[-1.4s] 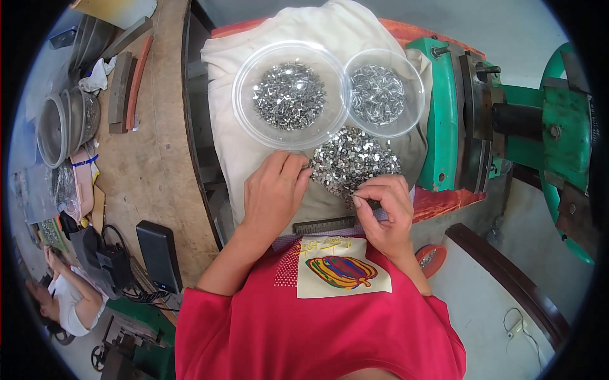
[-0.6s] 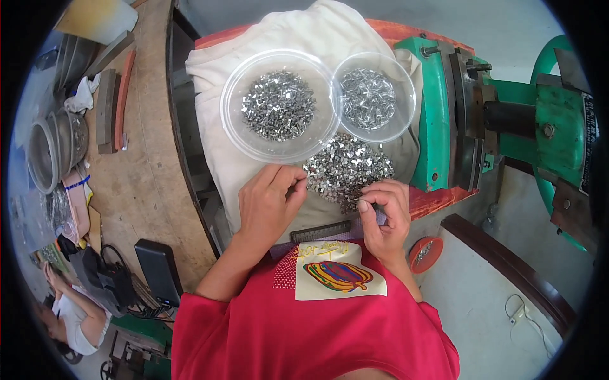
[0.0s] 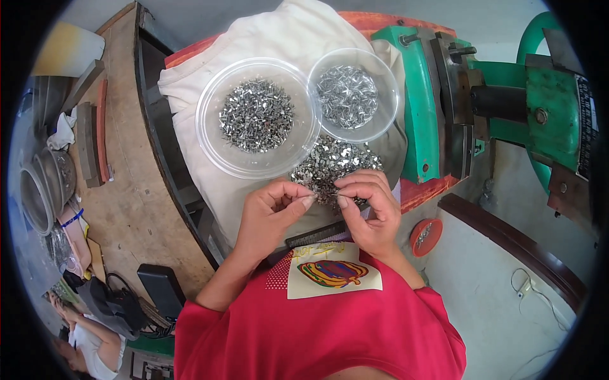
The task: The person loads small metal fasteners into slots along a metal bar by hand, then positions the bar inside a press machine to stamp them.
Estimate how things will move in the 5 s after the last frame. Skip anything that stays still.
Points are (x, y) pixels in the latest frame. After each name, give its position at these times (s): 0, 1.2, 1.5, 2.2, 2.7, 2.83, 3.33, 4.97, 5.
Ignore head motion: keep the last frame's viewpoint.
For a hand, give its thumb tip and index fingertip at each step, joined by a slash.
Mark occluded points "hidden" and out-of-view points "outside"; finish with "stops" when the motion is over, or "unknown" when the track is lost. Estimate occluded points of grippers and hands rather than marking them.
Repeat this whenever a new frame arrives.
small silver fastener: (337, 195) (321, 197) stops
right hand: (338, 198)/(343, 192) (324, 203)/(329, 200) (324, 204)/(329, 201) (328, 203)/(328, 199) (326, 204)/(322, 200) (325, 204)/(321, 198) stops

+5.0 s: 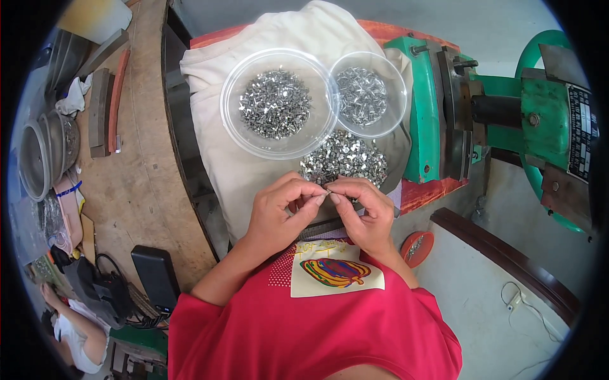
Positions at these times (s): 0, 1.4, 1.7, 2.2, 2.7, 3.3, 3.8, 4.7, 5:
left hand: (318, 200)/(320, 193) (321, 201)/(321, 193) (320, 205)/(321, 195) (323, 197)/(324, 180) (338, 200)/(326, 180) (286, 175)/(286, 164) (287, 181)/(291, 168) (294, 185)/(292, 180) (280, 194)/(281, 184)
right hand: (332, 197)/(333, 187) (333, 199)/(335, 192) (335, 196)/(336, 192) (296, 207)/(298, 203) (182, 234)/(164, 227) (346, 199)/(347, 192) (315, 200)/(317, 193) (309, 236)/(308, 233) (321, 213)/(321, 207)

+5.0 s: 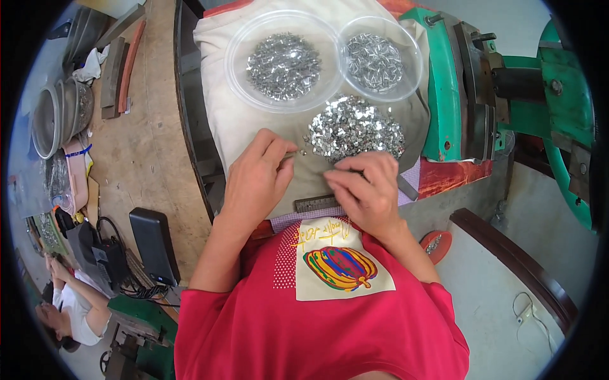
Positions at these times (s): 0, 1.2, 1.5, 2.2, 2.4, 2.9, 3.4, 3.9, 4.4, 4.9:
small silver fastener: (304, 153) (297, 157) (299, 162) (291, 162) (290, 163) (294, 162) hidden hidden hidden hidden
left hand: (288, 163)/(289, 152) (290, 164)/(289, 153) (292, 167)/(291, 160) (283, 172)/(283, 154) (283, 170)/(282, 156) (286, 167)/(283, 158) (286, 182)/(283, 177) (298, 215)/(296, 208) stops
right hand: (331, 187)/(329, 179) (320, 154)/(318, 147) (318, 157)/(313, 151) (322, 162)/(318, 155) (317, 164)/(314, 157) (318, 185)/(320, 182) (318, 213)/(315, 208) (331, 162)/(331, 156) (329, 172)/(331, 168) (329, 206)/(329, 199)

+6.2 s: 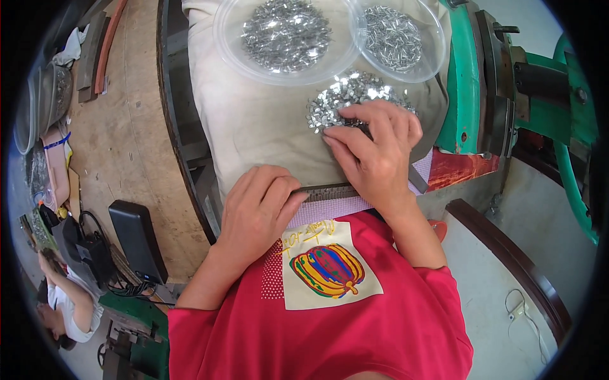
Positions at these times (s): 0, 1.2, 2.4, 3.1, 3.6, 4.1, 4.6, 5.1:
small silver fastener: hidden hidden (327, 161) (326, 163) (335, 194) hidden hidden hidden
left hand: (298, 196)/(292, 187) (293, 162)/(291, 157) (309, 205)/(306, 196) (318, 202)/(318, 192) (323, 201)/(322, 191) (317, 208)/(321, 196) (331, 203)/(330, 196) (319, 208)/(317, 190)
right hand: (335, 142)/(337, 137) (329, 161)/(330, 158) (340, 167)/(341, 162) (335, 166)/(341, 162) (344, 198)/(344, 193) (345, 156)/(344, 153) (353, 156)/(349, 151) (353, 196)/(358, 191)

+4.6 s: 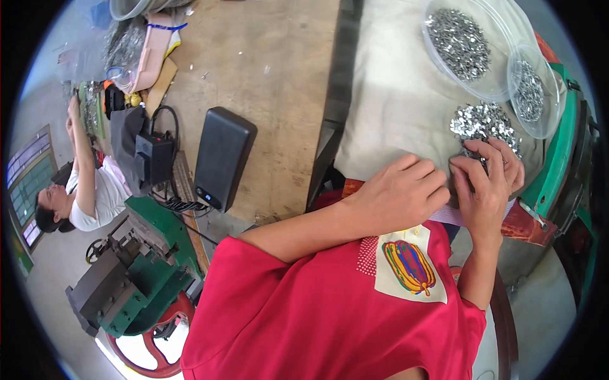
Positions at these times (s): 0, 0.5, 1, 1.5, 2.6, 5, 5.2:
slotted dark metal bar: (438, 192) (438, 192) (438, 192) (438, 192) (438, 192) (438, 192) (454, 199)
left hand: (425, 204)/(429, 197) (412, 204)/(422, 187) (415, 201)/(424, 185) (428, 163)/(437, 151) (422, 153)/(428, 146) (431, 205)/(439, 194) (423, 206)/(432, 192)
right hand: (459, 171)/(459, 166) (441, 207)/(450, 204) (454, 179)/(460, 172) (458, 181)/(460, 176) (445, 208)/(450, 204) (450, 212)/(458, 207) (446, 212)/(454, 208)

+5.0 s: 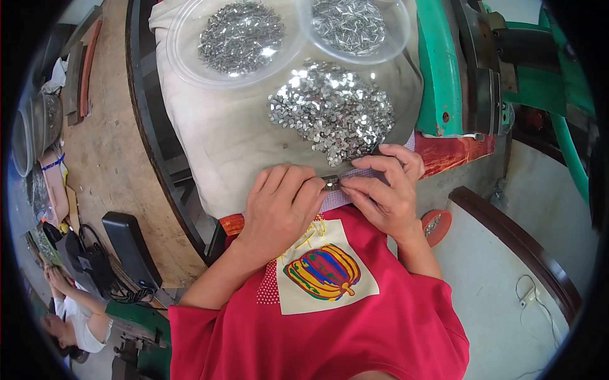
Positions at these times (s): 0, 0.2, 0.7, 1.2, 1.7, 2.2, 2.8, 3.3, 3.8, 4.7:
slotted dark metal bar: (324, 183) (320, 185) (315, 186) (305, 188) (304, 188) (306, 188) (304, 188) (298, 191) (296, 180) (287, 178)
left hand: (318, 197)/(316, 184) (310, 201)/(305, 187) (308, 202)/(310, 186) (287, 205)/(277, 186) (289, 203)/(282, 190) (293, 202)/(288, 194) (295, 202)/(289, 191) (274, 208)/(268, 192) (262, 197)/(257, 185) (257, 181)/(251, 172)
right hand: (348, 189)/(350, 182) (342, 193)/(345, 186) (340, 191)/(342, 183) (327, 191)/(325, 187) (328, 167)/(326, 162) (327, 170)/(326, 167) (327, 193)/(328, 190) unknown

